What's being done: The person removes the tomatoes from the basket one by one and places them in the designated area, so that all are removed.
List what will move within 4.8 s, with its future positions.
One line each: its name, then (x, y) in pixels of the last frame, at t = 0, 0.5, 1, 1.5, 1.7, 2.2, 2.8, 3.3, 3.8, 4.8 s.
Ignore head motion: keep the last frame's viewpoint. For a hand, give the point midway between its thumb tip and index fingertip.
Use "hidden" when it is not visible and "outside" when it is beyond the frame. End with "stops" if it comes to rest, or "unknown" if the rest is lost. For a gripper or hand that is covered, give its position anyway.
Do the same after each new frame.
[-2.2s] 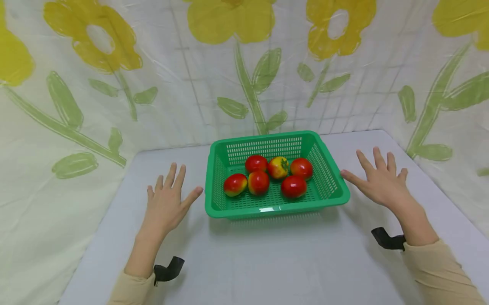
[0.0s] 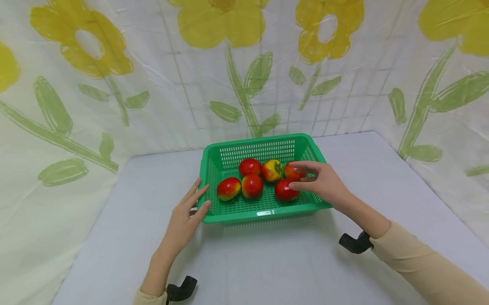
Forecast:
red and yellow tomato: (287, 191) (287, 191) (287, 190) (282, 194) (280, 196) (279, 197) (279, 196) (278, 191) (278, 183) (296, 172)
right hand: (286, 175) (283, 178) (282, 181) (278, 190) (277, 193) (276, 196) (275, 194) (274, 187) (276, 179) (298, 167)

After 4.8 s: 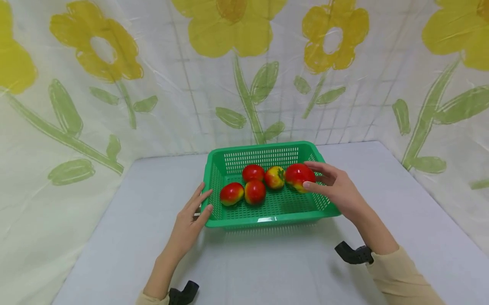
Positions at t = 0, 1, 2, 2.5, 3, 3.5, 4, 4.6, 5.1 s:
red and yellow tomato: (300, 178) (344, 171) (358, 178) (360, 184) (356, 190) (356, 193) (359, 196) (361, 194) (362, 192)
right hand: (302, 173) (348, 170) (359, 173) (361, 179) (356, 184) (355, 187) (355, 191) (358, 190) (361, 188)

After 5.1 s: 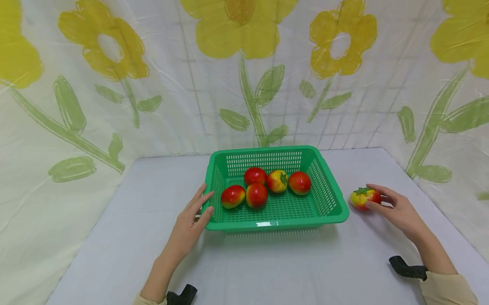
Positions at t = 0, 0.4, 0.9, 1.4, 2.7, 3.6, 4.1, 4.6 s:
red and yellow tomato: (365, 199) (366, 199) (360, 192) stops
right hand: (365, 194) (366, 196) (363, 191) (361, 189) (377, 188) (374, 184) (334, 186) (285, 191)

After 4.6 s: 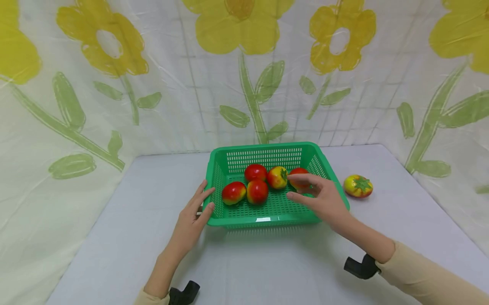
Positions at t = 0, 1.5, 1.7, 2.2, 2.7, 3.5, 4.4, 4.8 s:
red and yellow tomato: (258, 192) (263, 191) (262, 191) (261, 192) (261, 193) (258, 194) (256, 187) (260, 183)
right hand: (286, 187) (255, 185) (255, 186) (253, 188) (253, 189) (250, 189) (250, 183) (255, 177)

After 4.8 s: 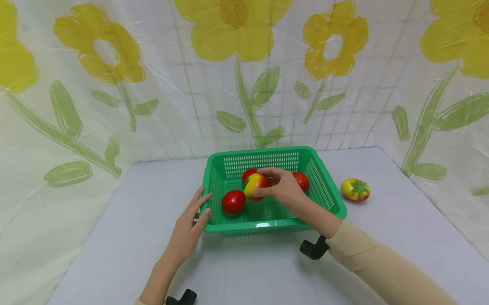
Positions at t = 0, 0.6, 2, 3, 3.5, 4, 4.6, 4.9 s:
red and yellow tomato: (257, 187) (280, 180) (348, 184) (364, 187) (378, 186) (387, 190) (388, 195) (388, 197)
right hand: (252, 181) (279, 174) (352, 179) (369, 182) (384, 180) (393, 183) (391, 186) (389, 188)

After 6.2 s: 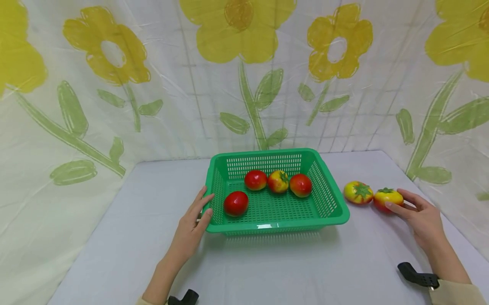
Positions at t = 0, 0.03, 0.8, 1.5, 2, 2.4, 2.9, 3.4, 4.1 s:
right hand: (388, 194) (388, 195) (386, 192) (390, 193) (389, 193) (393, 193) (403, 191) (397, 188) (381, 186)

